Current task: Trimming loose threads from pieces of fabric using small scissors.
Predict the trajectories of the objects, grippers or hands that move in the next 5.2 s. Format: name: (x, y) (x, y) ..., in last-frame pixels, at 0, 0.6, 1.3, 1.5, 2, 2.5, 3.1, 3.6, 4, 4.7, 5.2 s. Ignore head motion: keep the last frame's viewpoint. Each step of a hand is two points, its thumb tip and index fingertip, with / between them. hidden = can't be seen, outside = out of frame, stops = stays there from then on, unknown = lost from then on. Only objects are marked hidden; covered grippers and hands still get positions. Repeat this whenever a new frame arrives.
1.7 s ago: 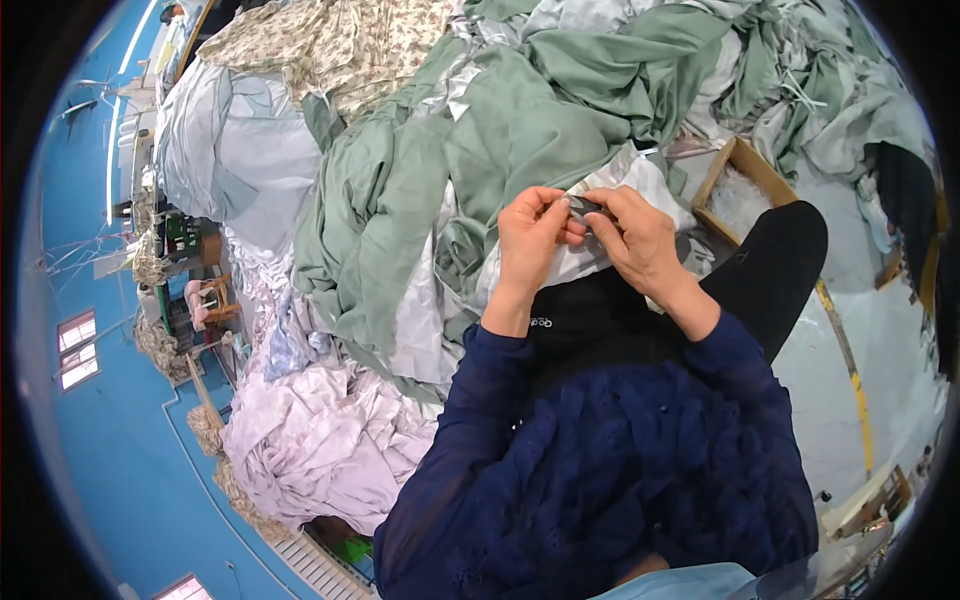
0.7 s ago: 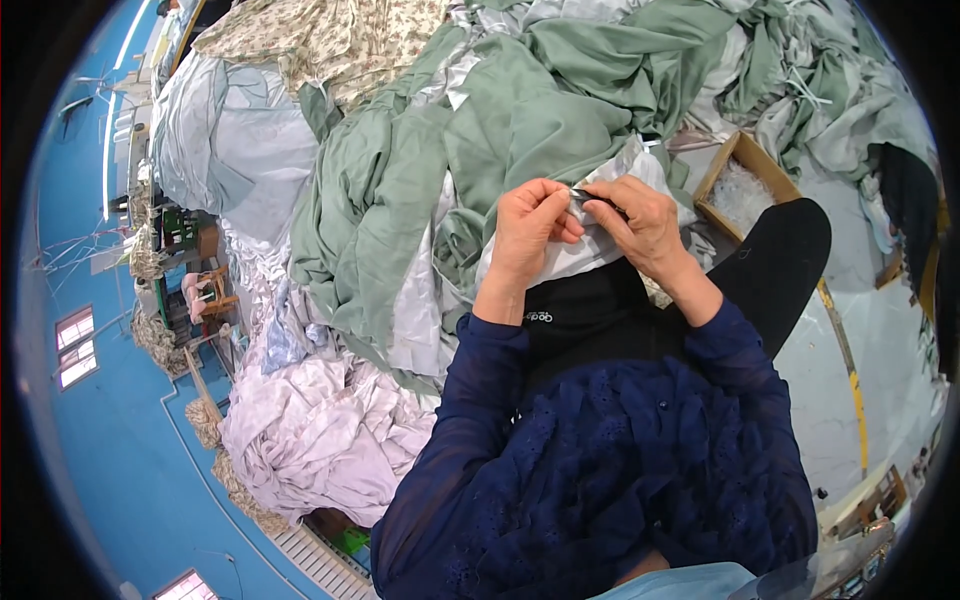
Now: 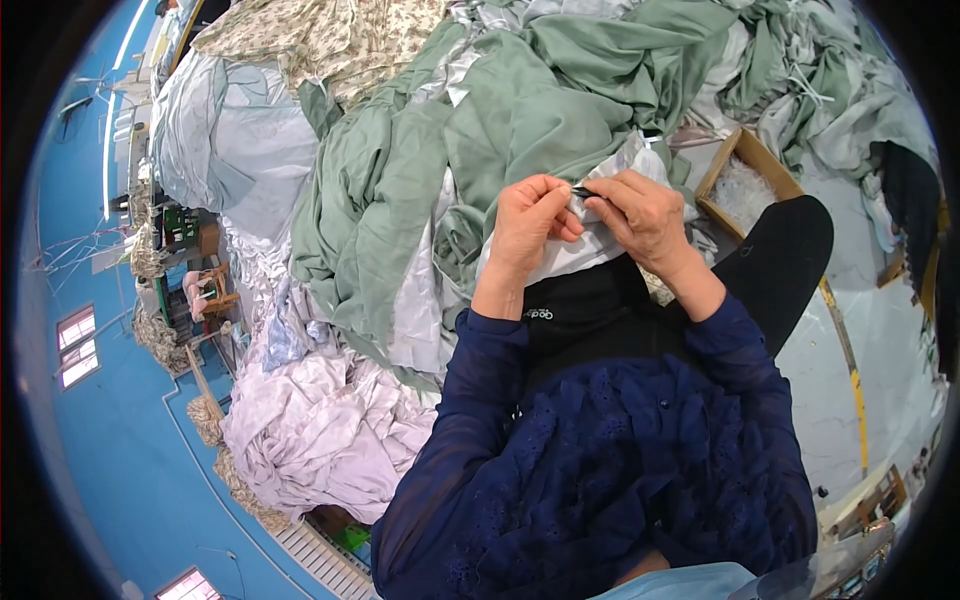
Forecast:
small black thread snips: (591, 195) (615, 179) (632, 257) (636, 266) (631, 283) (629, 268) (626, 269) (629, 272) stops
green and pale grey fabric cover: (537, 147) (538, 146) (548, 173) (552, 174) (551, 182) (547, 182) (547, 183) (549, 184) (551, 182) (553, 183) (564, 186)
left hand: (565, 185)/(572, 195) (568, 190)/(574, 198) (559, 249)/(559, 255) (560, 253)/(556, 261) (573, 239)/(591, 256) (583, 248)/(592, 263) (586, 251)/(596, 267) unknown
right hand: (594, 202)/(596, 186) (603, 190)/(604, 167) (646, 245)/(641, 238) (648, 257)/(644, 250) (635, 280)/(637, 265) (622, 271)/(624, 254) (622, 272)/(622, 258) (622, 273)/(625, 262) (622, 273)/(624, 259) (627, 268)/(630, 251) (630, 273)/(636, 260)

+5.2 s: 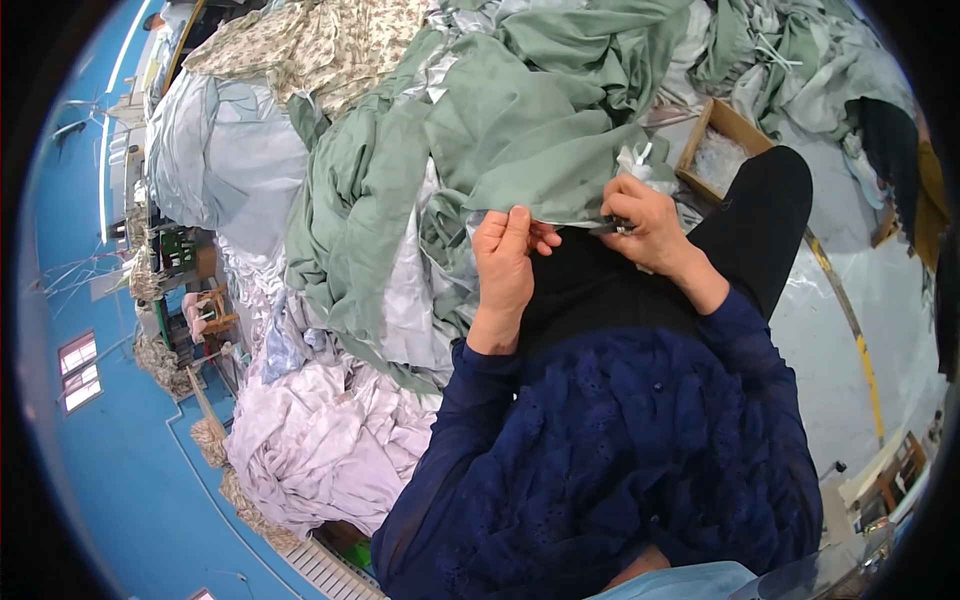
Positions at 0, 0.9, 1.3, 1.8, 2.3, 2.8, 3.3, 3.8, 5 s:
small black thread snips: (615, 226) (651, 165) (658, 190) (653, 198) (688, 181) (683, 90) (674, 61) (663, 54) (667, 25)
green and pale grey fabric cover: (533, 147) (506, 122) (506, 132) (539, 124) (548, 109) (547, 108) (523, 113) (515, 117) (574, 84)
left hand: (519, 207)/(535, 218) (358, 175)/(364, 167) (390, 183)/(396, 178) (454, 179)/(427, 169) (555, 166)/(562, 154) (507, 149)/(502, 155) (479, 140)/(475, 153) (473, 138)/(470, 152) (498, 132)/(487, 117)
right hand: (609, 228)/(613, 213) (665, 158)/(655, 145) (670, 185)/(661, 172) (667, 190)/(657, 177) (671, 173)/(670, 162) (658, 99)/(658, 94) (652, 75)/(652, 71) (645, 66)/(644, 62) (651, 41)/(648, 46)

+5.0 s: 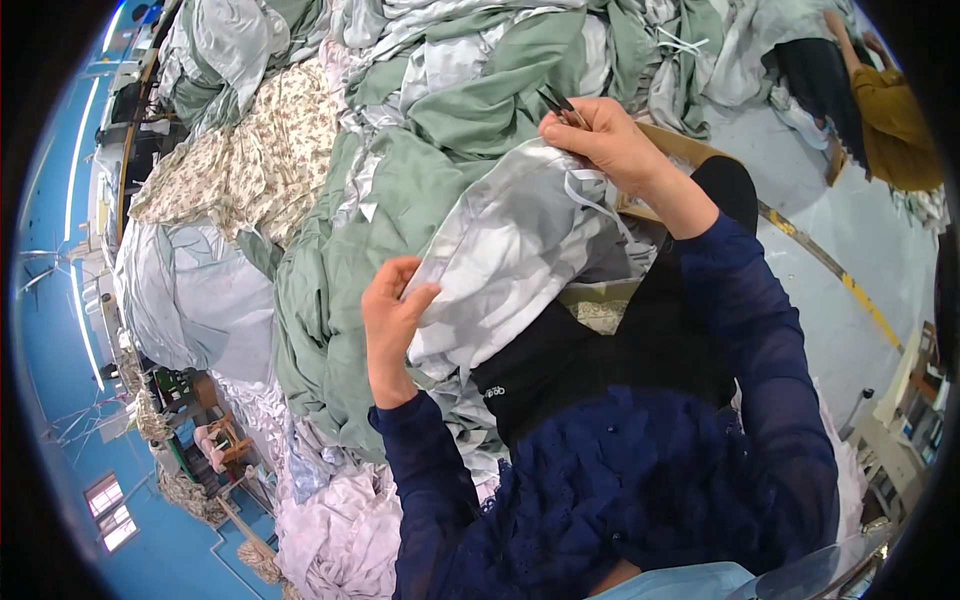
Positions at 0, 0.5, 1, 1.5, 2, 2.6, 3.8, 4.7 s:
small black thread snips: (562, 108) (577, 207) (596, 191) (595, 255) (727, 134) (622, 153) (605, 230) (605, 220)
green and pale grey fabric cover: (487, 210) (499, 240) (459, 283) (445, 253) (457, 249) (450, 251) (471, 290) (476, 260)
left hand: (433, 277)/(419, 262) (455, 206)/(469, 206) unknown
right hand: (550, 135)/(549, 140) (542, 233)/(530, 185) (578, 196)/(581, 179) (591, 271)/(604, 269) (725, 146)/(730, 136) (621, 166)/(623, 153) (583, 249)/(577, 245) (589, 236)/(592, 244)

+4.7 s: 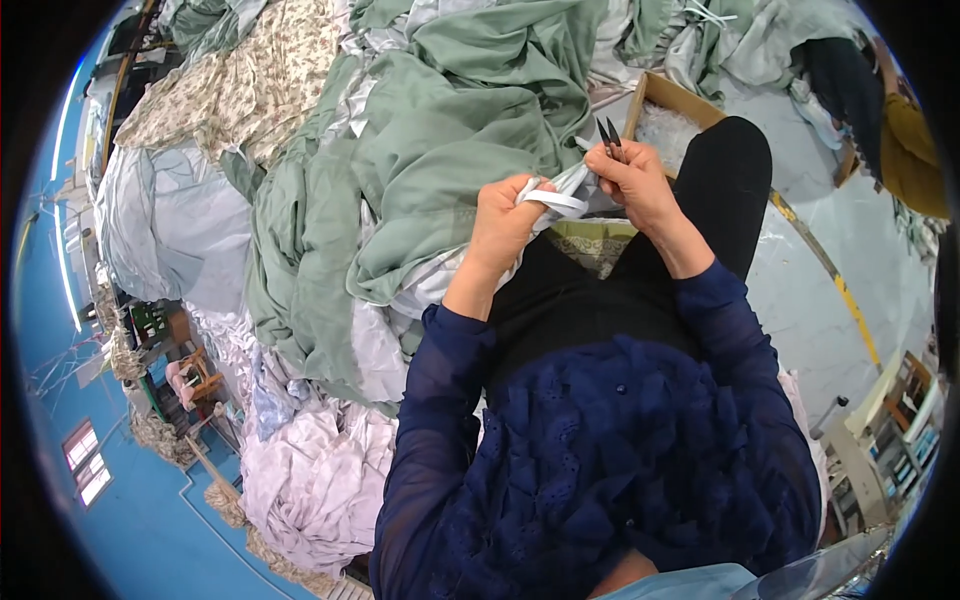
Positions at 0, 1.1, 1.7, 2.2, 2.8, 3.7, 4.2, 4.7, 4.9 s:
small black thread snips: (610, 141) (573, 172) (681, 110) (582, 154) (597, 186) (700, 123) (595, 149) (677, 150) (697, 147)
green and pale grey fabric cover: (465, 165) (460, 159) (484, 140) (495, 135) (488, 148) (509, 128) (483, 127) (486, 169) (477, 187)
left hand: (553, 190)/(559, 194) (555, 198)/(558, 195) (537, 191)/(539, 186) (523, 197)/(523, 190) (459, 160)/(464, 157) (453, 160)/(454, 152) (518, 196)/(518, 185) (397, 277)/(396, 263) (314, 324)/(313, 320)
right hand: (591, 155)/(594, 165) (552, 184)/(550, 170) (673, 104)/(672, 98) (567, 169)/(562, 163) (610, 199)/(602, 187) (701, 132)/(705, 128) (582, 162)/(563, 138) (655, 148)/(650, 135) (678, 143)/(678, 136)

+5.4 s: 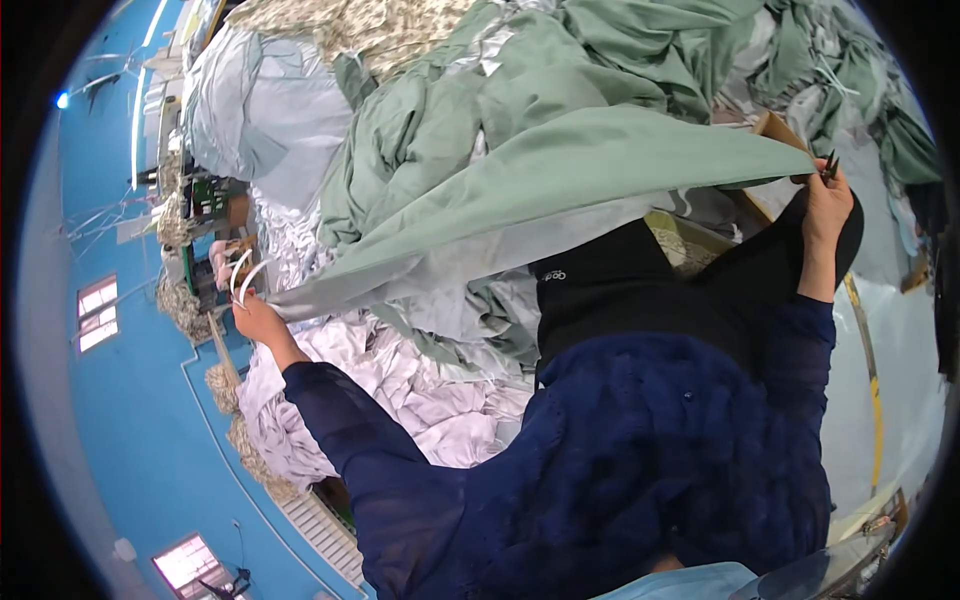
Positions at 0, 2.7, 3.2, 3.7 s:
green and pale grey fabric cover: (547, 172) (736, 135) (762, 180) (765, 173)
left hand: (244, 292)/(252, 289) (512, 96)/(516, 83) (676, 136)/(685, 101) (670, 26)/outside

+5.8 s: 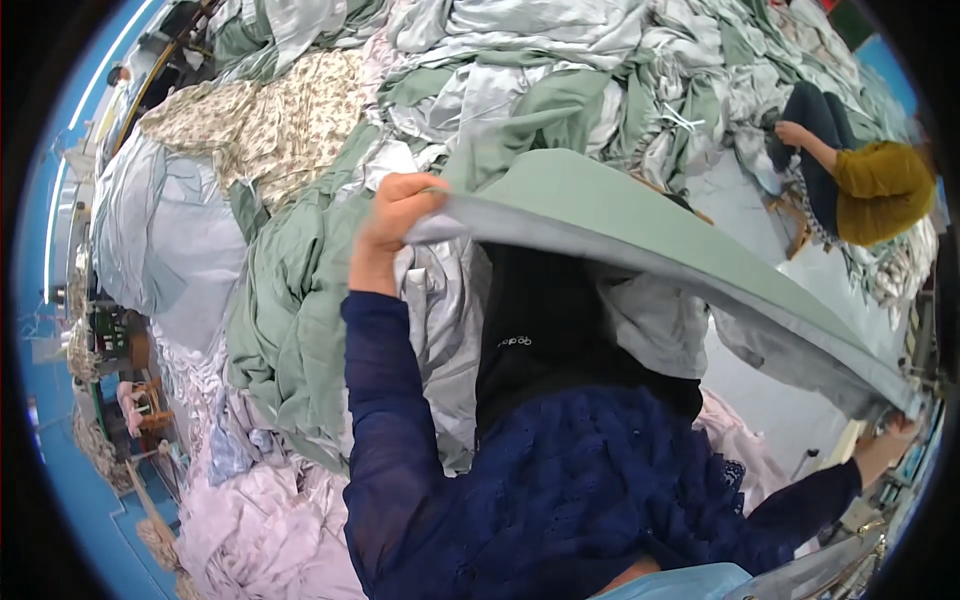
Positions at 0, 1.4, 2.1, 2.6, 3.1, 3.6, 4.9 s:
small black thread snips: hidden (794, 345) (681, 272) (678, 269) (750, 252) (704, 187) (712, 286)
green and pale grey fabric cover: (615, 232) (637, 236) (640, 219) (634, 219) (636, 218) (638, 208) (656, 224)
left hand: (467, 179)/(476, 180) (517, 189)/(526, 169) (652, 257)/(656, 259) (654, 258)/(659, 258) (656, 259)/(660, 259) (661, 268)/(657, 270) (652, 265)/(646, 260)
right hand: (907, 444)/(915, 432) (788, 342)/(792, 343) (670, 273)/(676, 257) (676, 271)/(680, 265) (734, 240)/(728, 247) (705, 188)/(707, 189) (706, 279)/(712, 254)

